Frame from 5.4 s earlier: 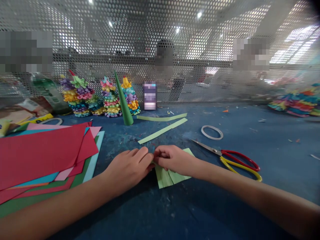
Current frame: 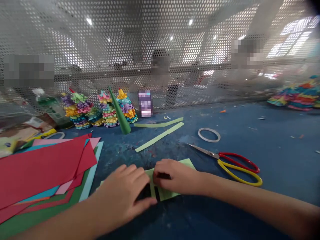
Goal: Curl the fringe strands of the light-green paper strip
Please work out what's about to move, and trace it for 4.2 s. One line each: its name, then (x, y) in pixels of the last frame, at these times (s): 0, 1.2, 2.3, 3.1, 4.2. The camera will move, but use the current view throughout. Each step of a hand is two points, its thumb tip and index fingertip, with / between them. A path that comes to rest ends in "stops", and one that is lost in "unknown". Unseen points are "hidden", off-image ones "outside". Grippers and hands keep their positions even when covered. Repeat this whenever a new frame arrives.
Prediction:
light-green fringed paper strip: (151, 179) (150, 178) (151, 158) (151, 163) (152, 164)
right hand: (157, 181)/(159, 183) (157, 178)/(155, 180) (151, 153)/(152, 155) (151, 164)/(154, 168) (153, 162)/(152, 162)

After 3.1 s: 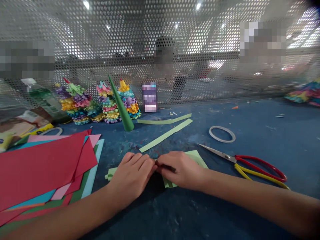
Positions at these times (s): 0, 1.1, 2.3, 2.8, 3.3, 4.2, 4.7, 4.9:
left hand: (153, 167)/(150, 171) (154, 166)/(156, 165) unknown
right hand: (159, 168)/(162, 172) (161, 167)/(160, 166) (159, 168)/(159, 170) (159, 168)/(158, 169) (159, 162)/(160, 164) (164, 168)/(163, 168) (167, 172)/(163, 172) (166, 171)/(164, 171)

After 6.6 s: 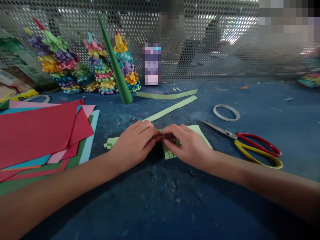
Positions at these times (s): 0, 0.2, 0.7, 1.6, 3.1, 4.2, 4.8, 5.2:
left hand: (158, 138)/(157, 139) (158, 138)/(156, 138) (157, 140)/(155, 137) (156, 139)/(155, 137) (171, 152)/(168, 148) (170, 150)/(168, 145) (170, 152)/(166, 148) (171, 153)/(169, 147)
right hand: (166, 141)/(163, 138) (166, 139)/(163, 139) (163, 139)/(163, 138) (165, 136)/(164, 138) (181, 146)/(175, 146) (177, 147)/(176, 150) (175, 146)/(176, 152) (179, 147)/(177, 151)

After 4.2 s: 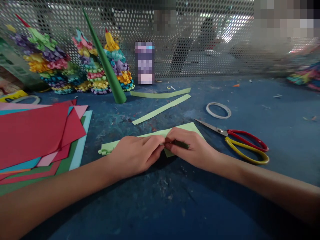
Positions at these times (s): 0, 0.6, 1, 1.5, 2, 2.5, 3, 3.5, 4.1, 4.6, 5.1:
left hand: (161, 149)/(160, 144) (161, 150)/(158, 147) (163, 151)/(160, 146) (163, 152)/(159, 146) (160, 152)/(154, 152) (157, 153)/(157, 152) (160, 153)/(157, 151) (158, 152)/(159, 150) (160, 152)/(157, 148) (160, 151)/(156, 148) (159, 149)/(153, 149)

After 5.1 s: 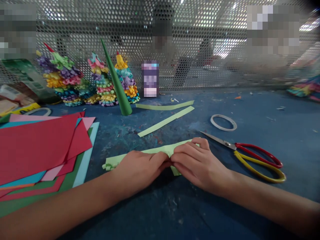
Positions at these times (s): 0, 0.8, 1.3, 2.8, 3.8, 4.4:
light-green fringed paper strip: (161, 153) (162, 154) (161, 153) (161, 156) (161, 161) (164, 162)
left hand: (167, 164)/(161, 163) (162, 165)/(163, 164) (163, 165)/(162, 164) (163, 165)/(162, 164) (162, 167)/(162, 160) (160, 163)/(160, 159)

